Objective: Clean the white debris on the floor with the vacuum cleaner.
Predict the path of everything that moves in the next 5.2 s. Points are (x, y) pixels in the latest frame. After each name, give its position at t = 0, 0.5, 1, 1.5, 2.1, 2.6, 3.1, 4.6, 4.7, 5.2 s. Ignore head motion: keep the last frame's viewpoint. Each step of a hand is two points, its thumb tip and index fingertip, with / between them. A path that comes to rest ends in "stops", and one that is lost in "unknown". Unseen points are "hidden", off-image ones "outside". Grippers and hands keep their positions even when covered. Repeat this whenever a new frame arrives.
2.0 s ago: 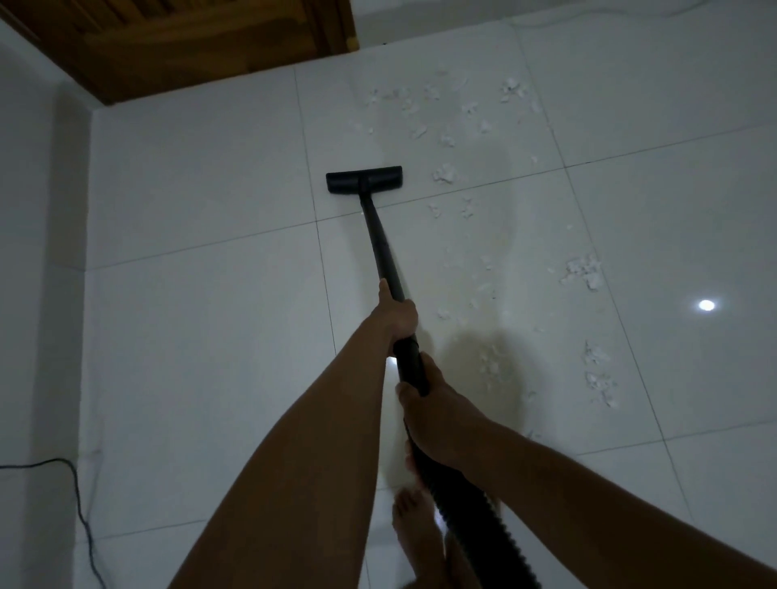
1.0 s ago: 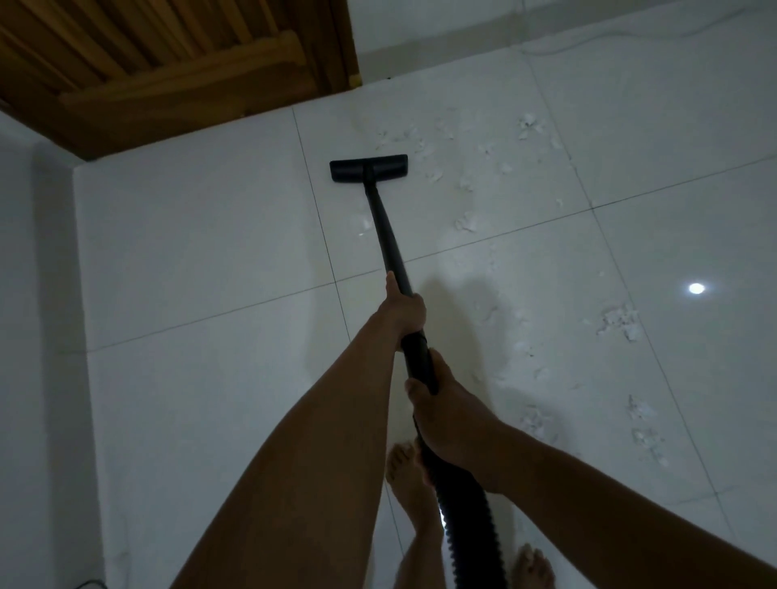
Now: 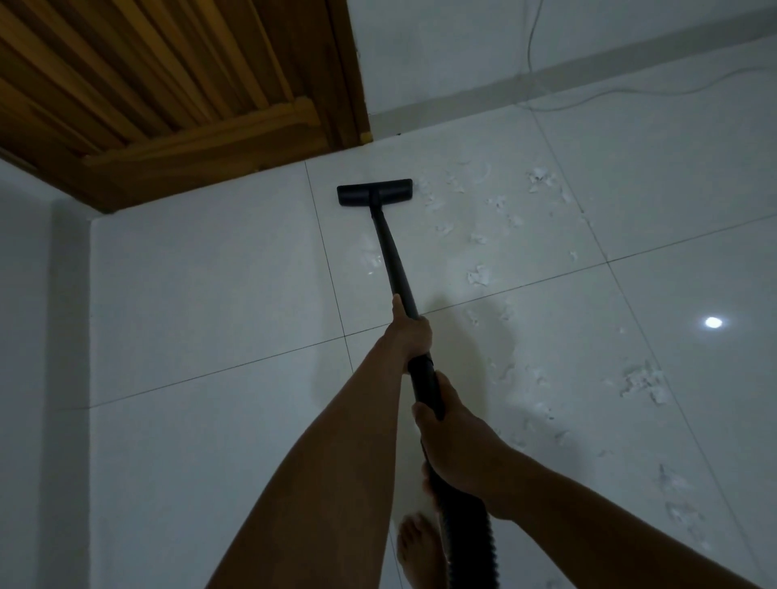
black vacuum cleaner wand with floor nozzle and hose: (398, 281) (396, 294) (394, 260) (373, 217) (370, 201) (375, 212) (379, 233) (407, 507) (414, 535) outside
left hand: (423, 318)/(394, 293) (422, 333)/(393, 308) (418, 299)/(389, 276) (398, 257)/(370, 240) (393, 240)/(367, 225) (392, 239)/(369, 229) (397, 260)/(371, 246) (435, 527)/(401, 482) (442, 552)/(405, 505) outside
right hand: (417, 401)/(430, 363) (417, 421)/(431, 378) (416, 369)/(422, 336) (389, 316)/(398, 288) (382, 294)/(397, 264) (381, 294)/(390, 270) (394, 322)/(396, 296) outside outside outside

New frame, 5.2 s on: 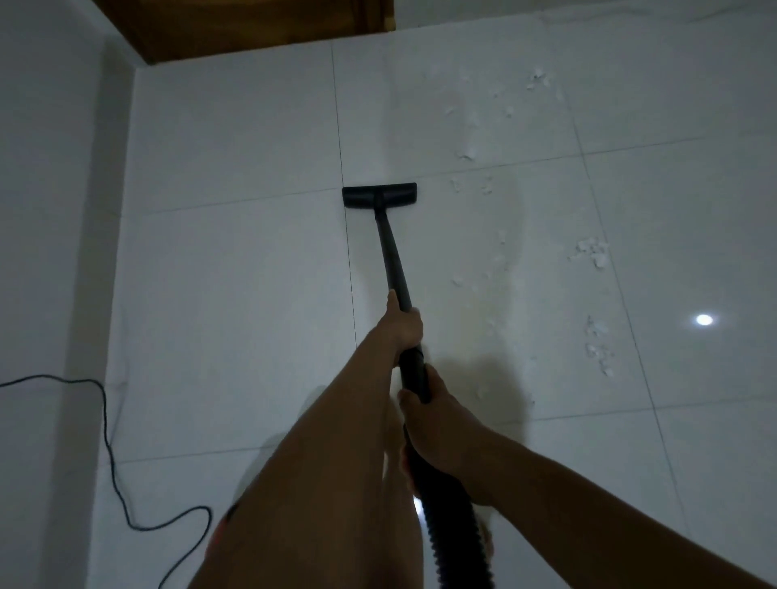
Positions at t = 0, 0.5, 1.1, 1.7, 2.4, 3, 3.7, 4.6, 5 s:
black vacuum cleaner wand with floor nozzle and hose: (396, 278) (419, 382) (410, 498) outside outside outside outside outside outside
left hand: (416, 308)/(392, 287) (436, 406)/(409, 377) (430, 519)/(402, 476) outside/(420, 567) outside outside outside outside outside
right hand: (402, 386)/(411, 350) (439, 538)/(449, 479) outside outside outside outside outside outside outside

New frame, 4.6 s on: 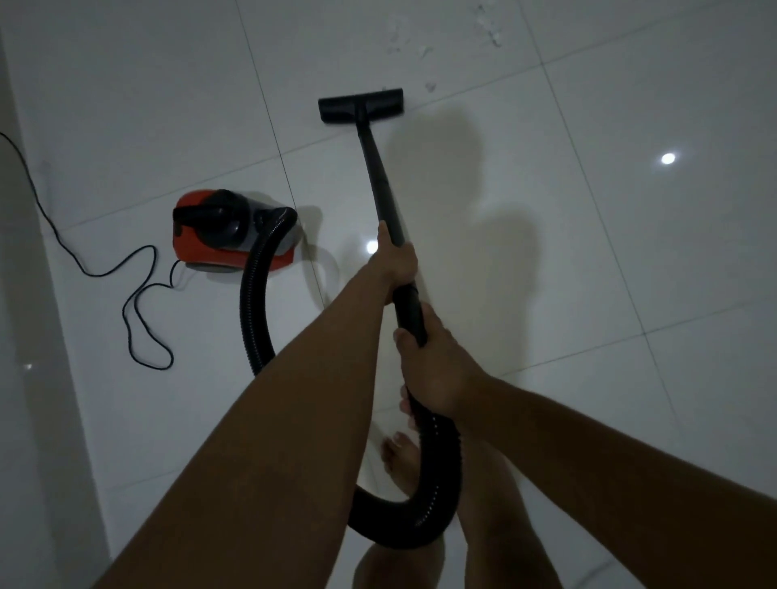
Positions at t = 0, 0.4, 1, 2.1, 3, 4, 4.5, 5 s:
black vacuum cleaner wand with floor nozzle and hose: (386, 213) (389, 203) (385, 135) (375, 68) outside outside outside outside
left hand: (410, 247)/(381, 223) (410, 238)/(385, 214) (407, 174)/(379, 156) (404, 121)/(372, 109) (372, 25)/(348, 17) outside outside outside
right hand: (399, 327)/(415, 295) (402, 312)/(423, 282) (399, 235)/(411, 214) (396, 157)/(407, 145) (355, 36)/(367, 40) outside outside outside

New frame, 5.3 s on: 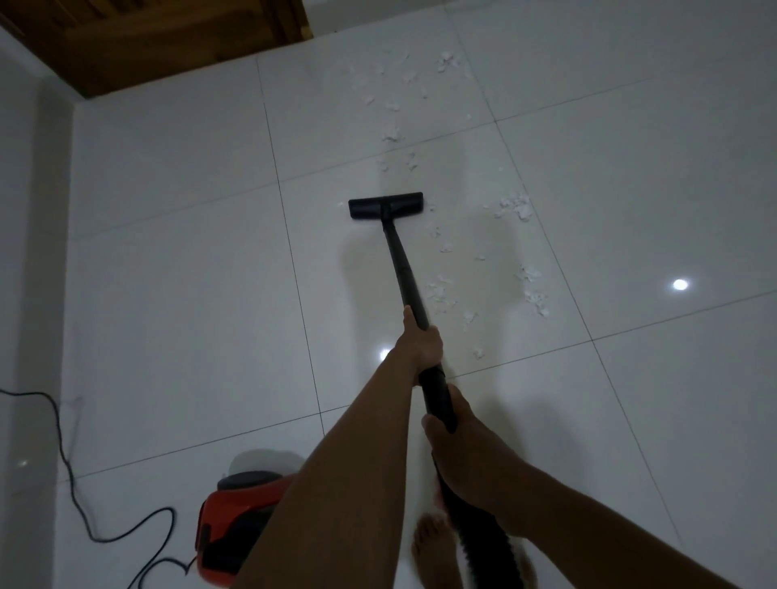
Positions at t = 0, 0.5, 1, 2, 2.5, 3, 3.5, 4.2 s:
black vacuum cleaner wand with floor nozzle and hose: (409, 291) (422, 247) (429, 223) (427, 259) (428, 239) (427, 192) (425, 175) (397, 149)
left hand: (434, 328)/(406, 304) (445, 284)/(415, 267) (448, 257)/(419, 244) (449, 293)/(418, 275) (448, 274)/(418, 257) (446, 226)/(418, 214) (443, 209)/(415, 198) (420, 190)/(394, 178)
right hand: (429, 408)/(436, 377) (449, 346)/(454, 311) (456, 314)/(464, 283) (455, 363)/(456, 329) (456, 337)/(456, 305) (454, 273)/(460, 243) (446, 254)/(452, 225) (411, 213)/(421, 198)

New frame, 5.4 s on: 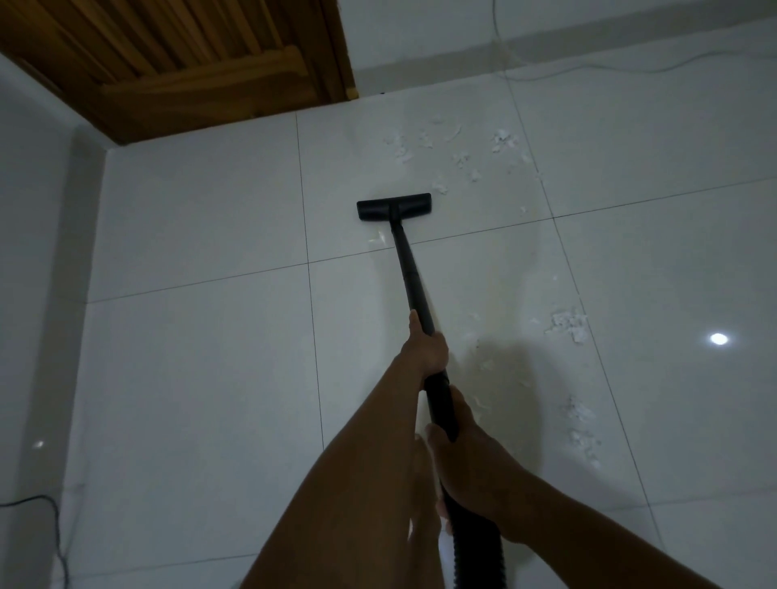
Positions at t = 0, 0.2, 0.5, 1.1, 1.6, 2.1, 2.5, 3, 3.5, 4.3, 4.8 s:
black vacuum cleaner wand with floor nozzle and hose: (416, 298) (413, 282) (406, 254) (388, 215) (381, 230) (368, 196) (362, 175) (360, 157) (353, 111) (364, 68) (361, 76)
left hand: (440, 333)/(412, 309) (435, 318)/(408, 296) (427, 291)/(402, 271) (407, 253)/(386, 236) (404, 268)/(382, 249) (388, 237)/(369, 220) (381, 215)/(364, 201) (381, 196)/(364, 184) (374, 152)/(357, 144) (381, 110)/(364, 105) (380, 115)/(364, 111)
right hand: (430, 421)/(446, 374) (426, 400)/(437, 354) (416, 360)/(429, 319) (388, 303)/(406, 271) (379, 323)/(398, 293) (356, 286)/(383, 259) (349, 259)/(375, 233) (348, 233)/(372, 209) (338, 168)/(360, 157) (356, 109)/(376, 102) (353, 123)/(372, 114)

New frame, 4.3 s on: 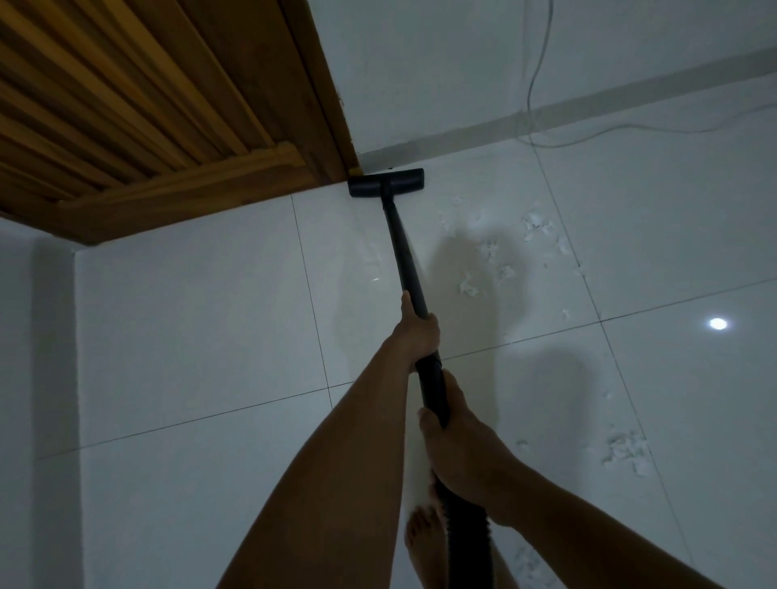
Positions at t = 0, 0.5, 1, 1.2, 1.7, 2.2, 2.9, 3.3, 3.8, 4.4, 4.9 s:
black vacuum cleaner wand with floor nozzle and hose: (410, 279) (410, 300) (415, 392) (419, 437) outside outside outside outside outside outside outside
left hand: (431, 313)/(403, 290) (434, 330)/(405, 305) (440, 418)/(410, 384) (443, 459)/(412, 420) outside/(465, 585) outside outside outside outside outside outside
right hand: (425, 401)/(441, 357) (425, 428)/(439, 381) (429, 554)/(439, 493) outside/(441, 548) outside outside outside outside outside outside outside

